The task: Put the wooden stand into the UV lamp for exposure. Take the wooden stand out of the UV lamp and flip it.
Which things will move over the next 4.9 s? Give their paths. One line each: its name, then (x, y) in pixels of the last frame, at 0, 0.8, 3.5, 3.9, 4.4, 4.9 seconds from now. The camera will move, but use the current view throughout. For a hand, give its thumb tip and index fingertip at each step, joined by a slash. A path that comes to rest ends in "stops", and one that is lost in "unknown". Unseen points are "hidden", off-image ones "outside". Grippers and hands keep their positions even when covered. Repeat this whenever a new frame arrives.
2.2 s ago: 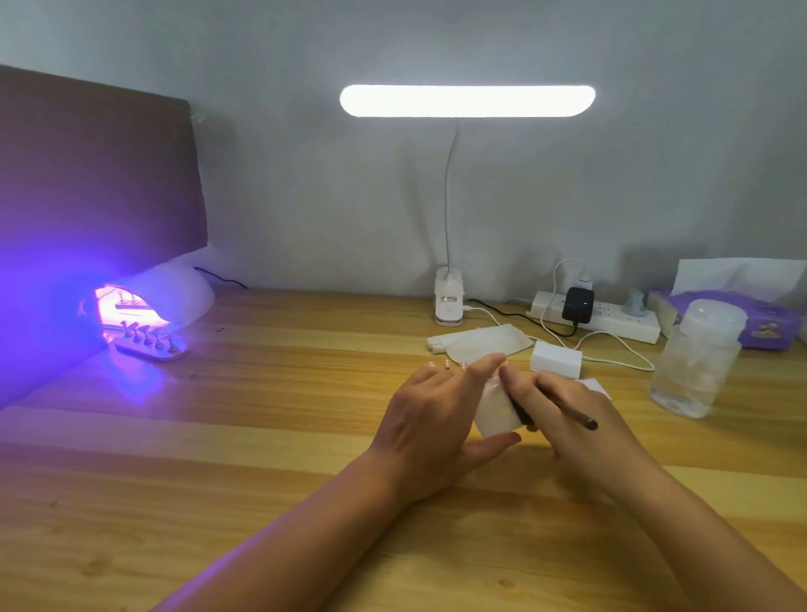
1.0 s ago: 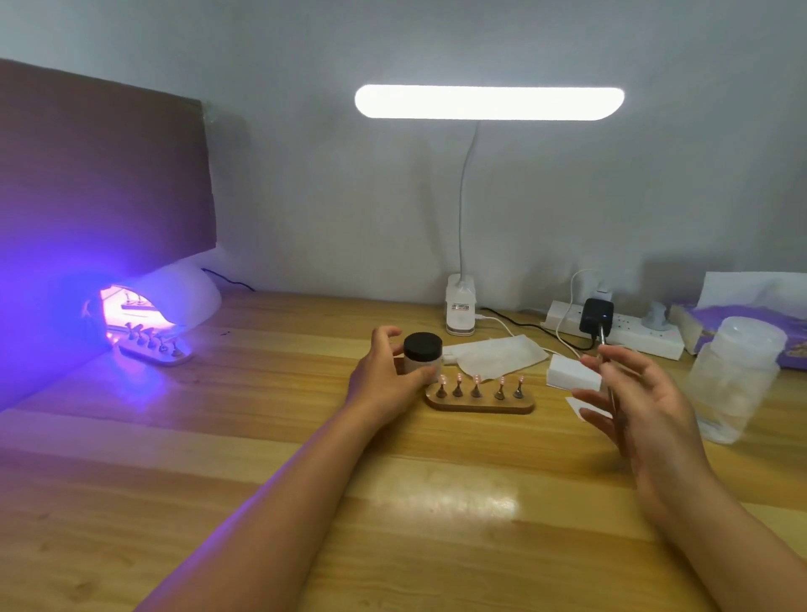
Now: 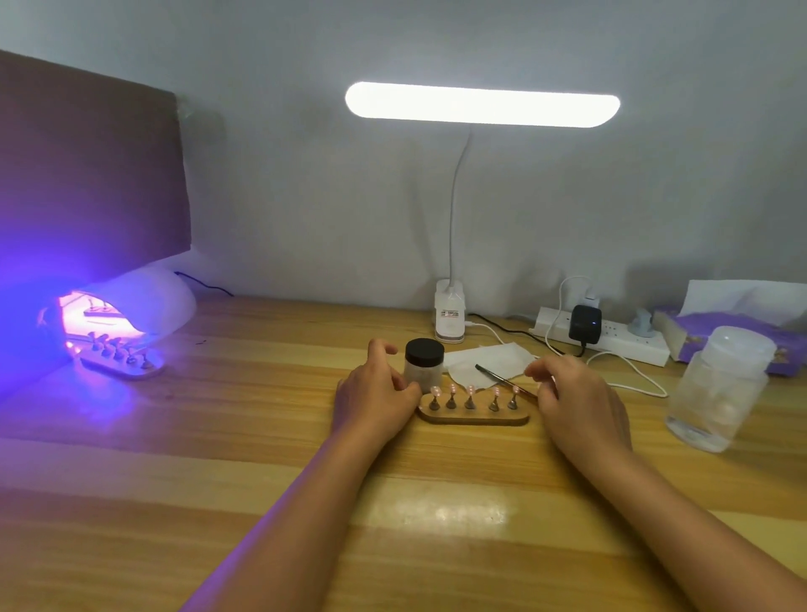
wooden stand with fake nails: (473, 410) (527, 454) outside outside stops
left hand: (416, 380)/(395, 345) (401, 370)/(401, 368) outside outside outside outside
right hand: (540, 376)/(527, 363) (544, 472)/(555, 440) outside outside unknown

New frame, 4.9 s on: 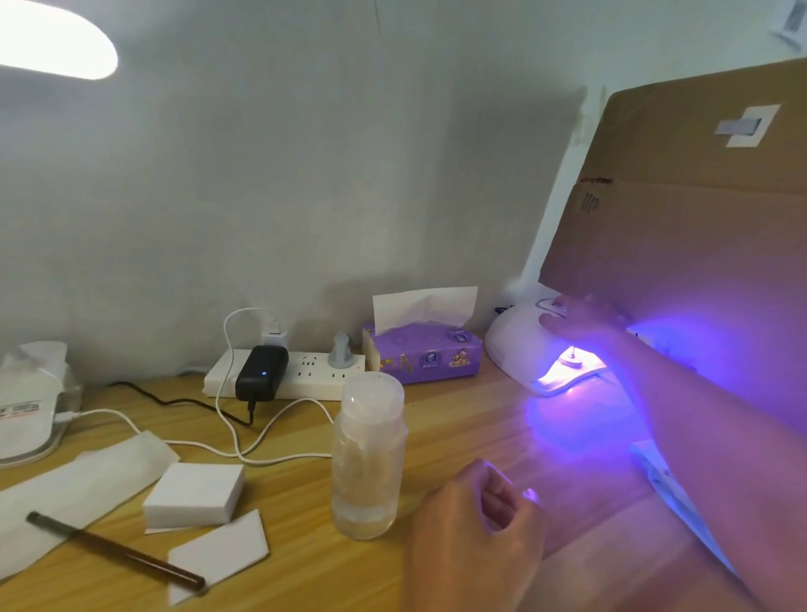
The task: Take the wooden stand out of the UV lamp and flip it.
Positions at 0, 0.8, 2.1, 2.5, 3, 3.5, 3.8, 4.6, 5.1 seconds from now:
thin brown nail brush: (116, 551) (116, 551) (116, 551) (116, 551) (116, 551) (116, 551) (108, 555) (129, 505) (152, 490)
left hand: (535, 484)/(512, 502) (465, 538)/(502, 581) unknown
right hand: (539, 319)/(555, 305) (473, 517)/(459, 542) outside/(24, 563) outside/(53, 547) outside outside (66, 602)/(105, 542) (72, 572)/(52, 577) (83, 565)/(63, 571)

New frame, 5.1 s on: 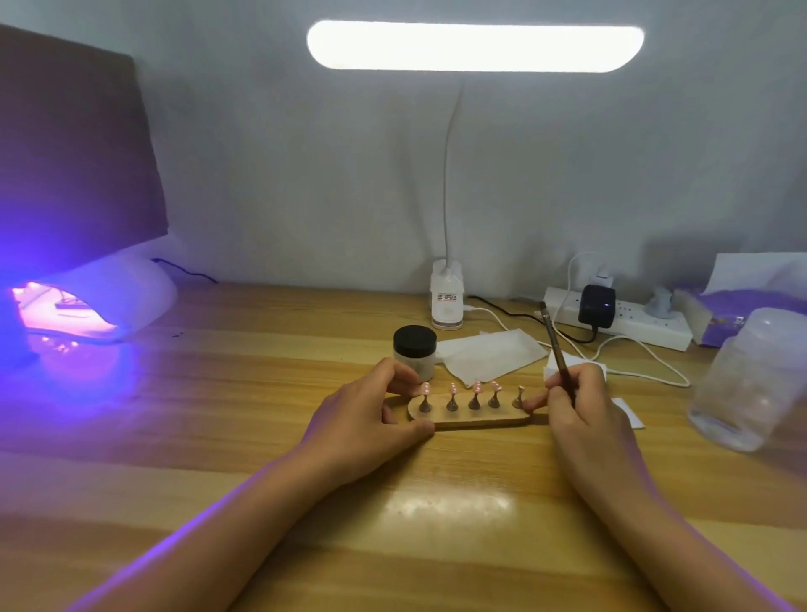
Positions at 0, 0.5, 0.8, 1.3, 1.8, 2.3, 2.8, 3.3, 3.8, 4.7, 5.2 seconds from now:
thin brown nail brush: (560, 360) (547, 363) (533, 364) (559, 375) (535, 377) (530, 377) (530, 372) (560, 369) (552, 381) (544, 394) (542, 381)
wooden stand with fake nails: (469, 411) (459, 437) (464, 439) (463, 436) (461, 441) (474, 455) (479, 453) (473, 430) stops
small metal nail holder peg: (518, 399) (489, 464) (459, 468) (412, 436) (413, 434) (470, 487) (518, 482) (549, 439) (547, 434) (545, 425) (527, 420)
left hand: (437, 422)/(425, 378) (418, 407)/(414, 378) (436, 444)/(440, 394) (455, 447)/(442, 387) (440, 432)/(433, 385) (477, 453)/(449, 375) (458, 447)/(429, 362) (468, 441)/(426, 369) (432, 416)/(419, 380) (438, 428)/(427, 384) (439, 425)/(428, 382)
right hand: (553, 382)/(543, 381) (540, 384)/(545, 372) (518, 392)/(510, 363) (543, 384)/(540, 365) (496, 414)/(533, 345) (515, 396)/(540, 347) (516, 387)/(528, 340) (544, 381)/(544, 361) (535, 409)/(543, 381) (530, 429)/(553, 373) (524, 422)/(562, 365)

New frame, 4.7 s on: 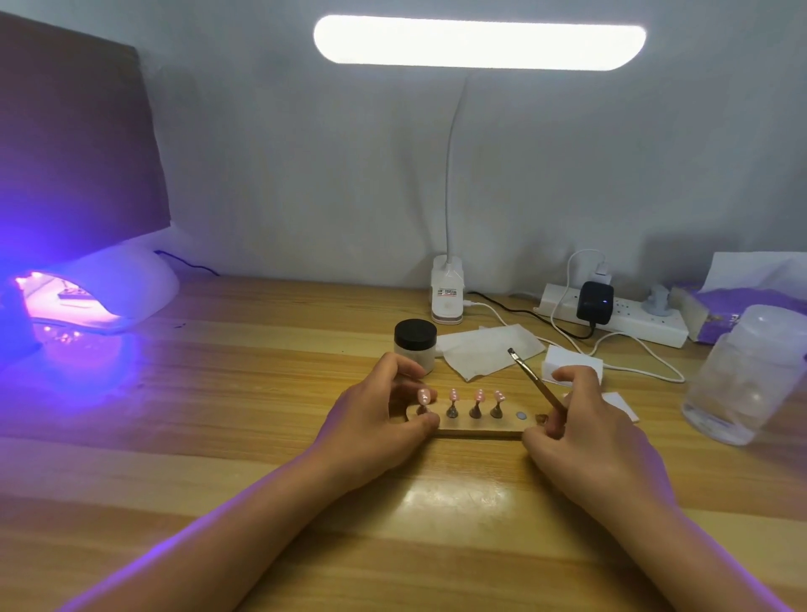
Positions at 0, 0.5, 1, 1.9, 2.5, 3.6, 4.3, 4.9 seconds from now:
thin brown nail brush: (542, 387) (540, 374) (550, 367) (543, 369) (548, 370) (537, 377) (532, 378) (529, 380)
small metal nail holder peg: (542, 418) (525, 412) (525, 400) (529, 402) (537, 400) (524, 407) stops
left hand: (437, 419)/(427, 376) (438, 417)/(428, 374) (439, 416)/(426, 373) (442, 414)/(434, 374) (469, 401)/(470, 366) (489, 405)/(480, 370) (481, 401)/(469, 375) (481, 402)/(475, 376)
right hand: (528, 421)/(550, 366) (522, 415)/(560, 359) (523, 405)/(561, 354) (517, 405)/(550, 352) (522, 404)/(561, 348) (506, 410)/(541, 353) (503, 409)/(537, 352) (501, 410)/(540, 340)

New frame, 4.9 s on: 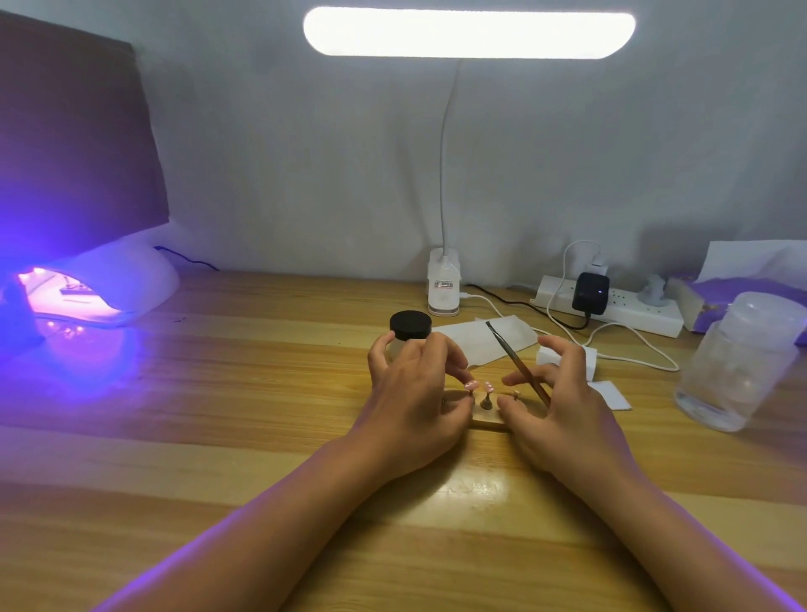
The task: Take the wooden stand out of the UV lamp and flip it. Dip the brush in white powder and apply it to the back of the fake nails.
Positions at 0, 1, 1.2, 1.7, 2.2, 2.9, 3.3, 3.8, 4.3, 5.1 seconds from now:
small translucent powder jar: (405, 343) (405, 343) (405, 343) (405, 343) (405, 343) (405, 343) (405, 343) (405, 343) (414, 350) (472, 374)
black jar lid: (410, 323) (410, 323) (410, 323) (410, 323) (410, 323) (410, 323) (410, 323) (410, 323) (415, 328) (489, 355)
thin brown nail brush: (522, 368) (504, 365) (503, 365) (505, 366) (501, 367) (503, 368) (508, 367) (535, 356) (523, 365) (549, 339)
wooden stand with fake nails: (472, 413) (469, 412) (470, 413) (473, 413) (473, 416) (470, 414) (478, 410) (489, 401) stops
left hand: (474, 391)/(468, 365) (475, 392)/(475, 364) (476, 393)/(474, 363) (478, 391)/(475, 365) (475, 390)/(474, 365) (472, 418)/(461, 376) (475, 415)/(460, 360) (421, 343)/(389, 316) (426, 353)/(381, 313) (499, 396)/(459, 325)
right hand: (494, 398)/(533, 330) (472, 399)/(507, 340) (472, 397)/(506, 348) (479, 400)/(508, 355) (480, 398)/(507, 356) (482, 401)/(507, 352) (493, 396)/(516, 350) (503, 396)/(538, 333) (501, 404)/(566, 318) (510, 348)/(508, 343)

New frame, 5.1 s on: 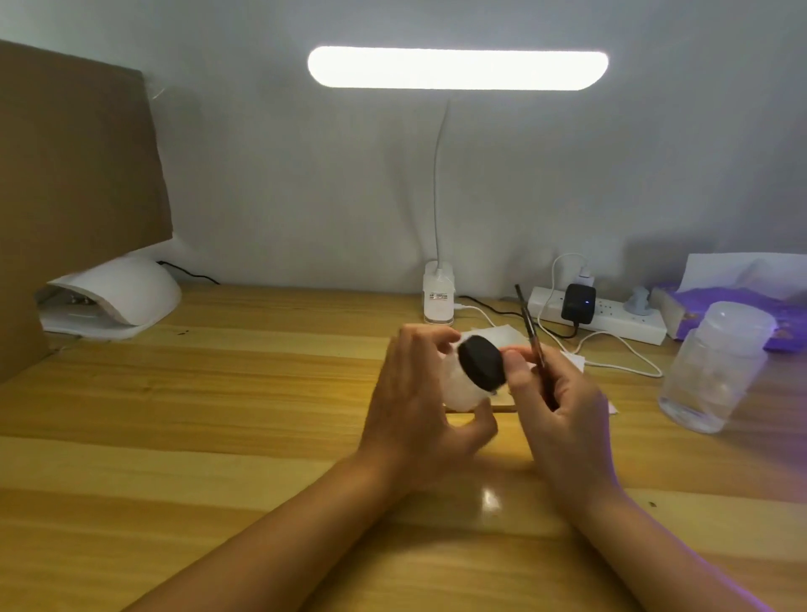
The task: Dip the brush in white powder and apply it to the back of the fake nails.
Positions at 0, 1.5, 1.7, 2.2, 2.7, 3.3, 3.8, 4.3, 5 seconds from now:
small translucent powder jar: (465, 380) (468, 406) (469, 416) (469, 401) (474, 393) (474, 406) (456, 386) (407, 389) (406, 369)
black jar lid: (482, 362) (484, 387) (489, 396) (506, 382) (565, 385) hidden hidden hidden hidden
thin brown nail brush: (536, 347) (501, 364) (501, 363) (521, 348) (582, 364) (555, 323) (574, 388) (589, 382) (565, 379)
left hand: (492, 401)/(453, 335) (501, 433)/(467, 355) (501, 440)/(473, 363) (503, 425)/(465, 354) (499, 419)/(469, 341) (518, 433)/(475, 335) (495, 405)/(447, 335) (443, 388)/(397, 345) (439, 380)/(391, 323)
right hand: (500, 356)/(499, 351) (466, 396)/(488, 385) (479, 407)/(480, 376) (501, 391)/(501, 355) (546, 391)/(590, 367) (551, 354)/(545, 335) (537, 355)/(537, 345) (567, 343)/(548, 320) (526, 357)/(517, 341)

